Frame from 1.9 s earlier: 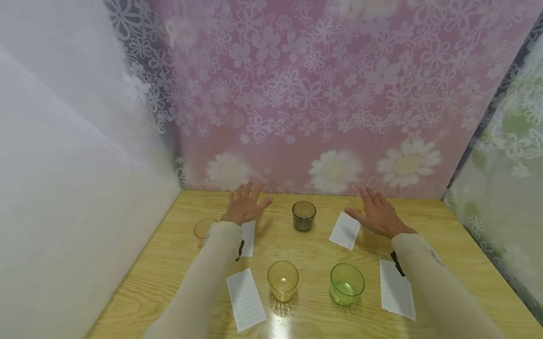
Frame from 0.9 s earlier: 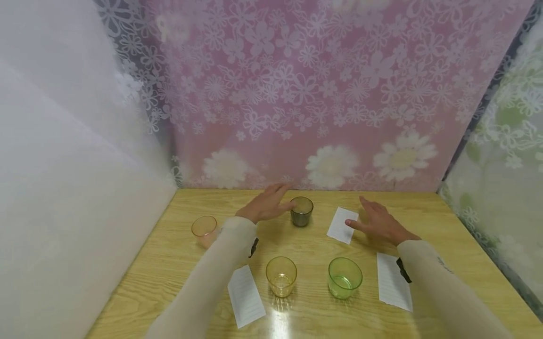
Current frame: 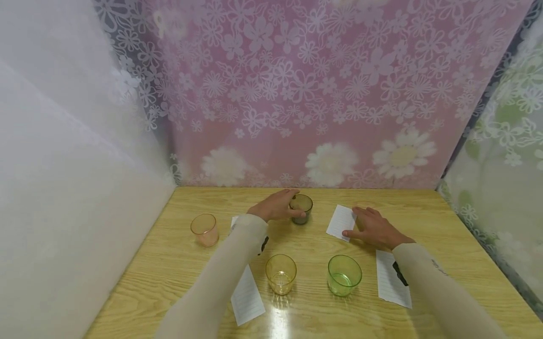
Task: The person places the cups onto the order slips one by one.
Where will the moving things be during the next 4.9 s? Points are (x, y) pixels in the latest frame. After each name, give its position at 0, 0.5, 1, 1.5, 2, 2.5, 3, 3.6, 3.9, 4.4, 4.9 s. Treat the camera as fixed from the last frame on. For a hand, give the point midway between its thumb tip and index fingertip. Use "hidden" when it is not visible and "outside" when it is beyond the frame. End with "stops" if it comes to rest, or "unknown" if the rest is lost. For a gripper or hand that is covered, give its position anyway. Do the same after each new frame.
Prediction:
smoky gray cup: (301, 209) (300, 209) (302, 208) (306, 209) (313, 209) (318, 213) (321, 217) stops
white order slip: (341, 223) (341, 223) (338, 222) (334, 224) (328, 228) (326, 231) (323, 235) stops
left hand: (309, 202) (307, 204) (308, 203) (313, 204) (319, 205) (323, 208) (326, 213) (328, 214) (326, 210) (327, 209) (342, 223)
right hand: (352, 220) (351, 223) (348, 222) (345, 223) (338, 227) (336, 229) (332, 230) (330, 228) (337, 226) (357, 227) (374, 235)

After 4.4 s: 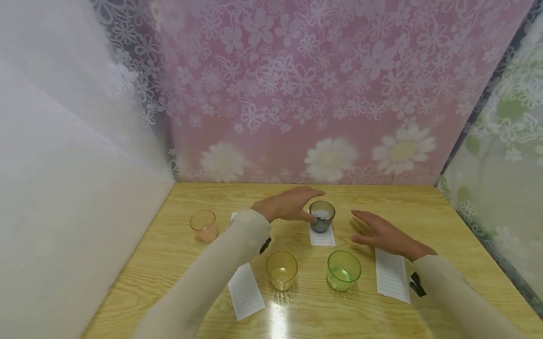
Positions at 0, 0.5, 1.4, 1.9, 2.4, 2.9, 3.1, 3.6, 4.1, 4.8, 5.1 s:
green cup: (344, 270) (344, 270) (344, 270) (344, 270) (344, 270) (347, 270) (352, 267) (362, 263) (370, 264) (374, 265) (375, 265)
white order slip: (392, 275) (392, 275) (392, 275) (392, 275) (390, 274) (391, 274) (387, 274) (379, 277) (375, 281) stops
left hand: (327, 206) (342, 220) (355, 250) (353, 260) (352, 267) (355, 265) (359, 263) (370, 259) (377, 258) (380, 260) (381, 259)
right hand: (357, 223) (374, 231) (393, 253) (400, 263) (401, 269) (399, 269) (396, 269) (387, 269) (382, 270) stops

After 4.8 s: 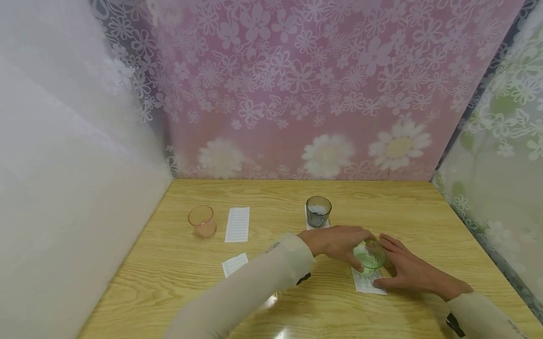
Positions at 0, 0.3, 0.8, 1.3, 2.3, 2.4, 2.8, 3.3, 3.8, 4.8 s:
white order slip: (235, 265) (235, 265) (235, 265) (235, 265) (235, 265) (235, 265) (235, 265) (235, 265) (235, 265) (241, 281)
left hand: (375, 253) (377, 253) (369, 247) (342, 234) (280, 226) (276, 228) (264, 230) (255, 247) (245, 261) (238, 277)
right hand: (375, 263) (376, 263) (390, 256) (399, 231) (342, 221) (338, 222) (326, 226) (306, 237) (290, 249) (283, 259)

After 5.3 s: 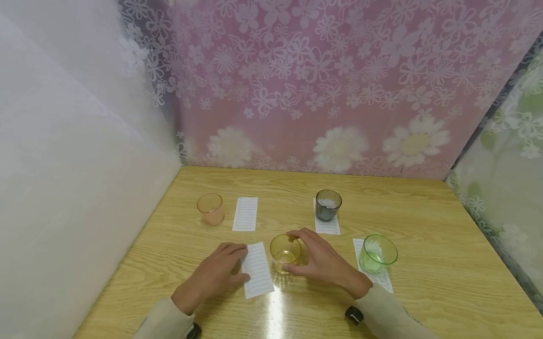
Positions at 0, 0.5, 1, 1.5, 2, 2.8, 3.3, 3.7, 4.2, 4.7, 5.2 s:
yellow cup: (285, 253) (280, 254) (274, 257) (268, 261) stops
white order slip: (257, 270) (262, 272) (265, 277) (266, 281) stops
left hand: (254, 262) (260, 261) (266, 261) (268, 263) (261, 258) (234, 211) (226, 198) (225, 197) (222, 198) stops
right hand: (289, 250) (285, 252) (278, 256) (273, 258) (276, 244) (279, 218) (273, 211) (268, 209) (267, 207) (263, 208) (259, 210)

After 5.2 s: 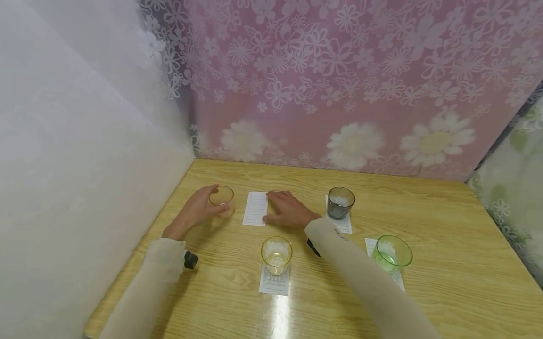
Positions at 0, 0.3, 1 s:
orange cup: (222, 201) (222, 201) (235, 195)
left hand: (230, 194) (230, 194) (242, 190)

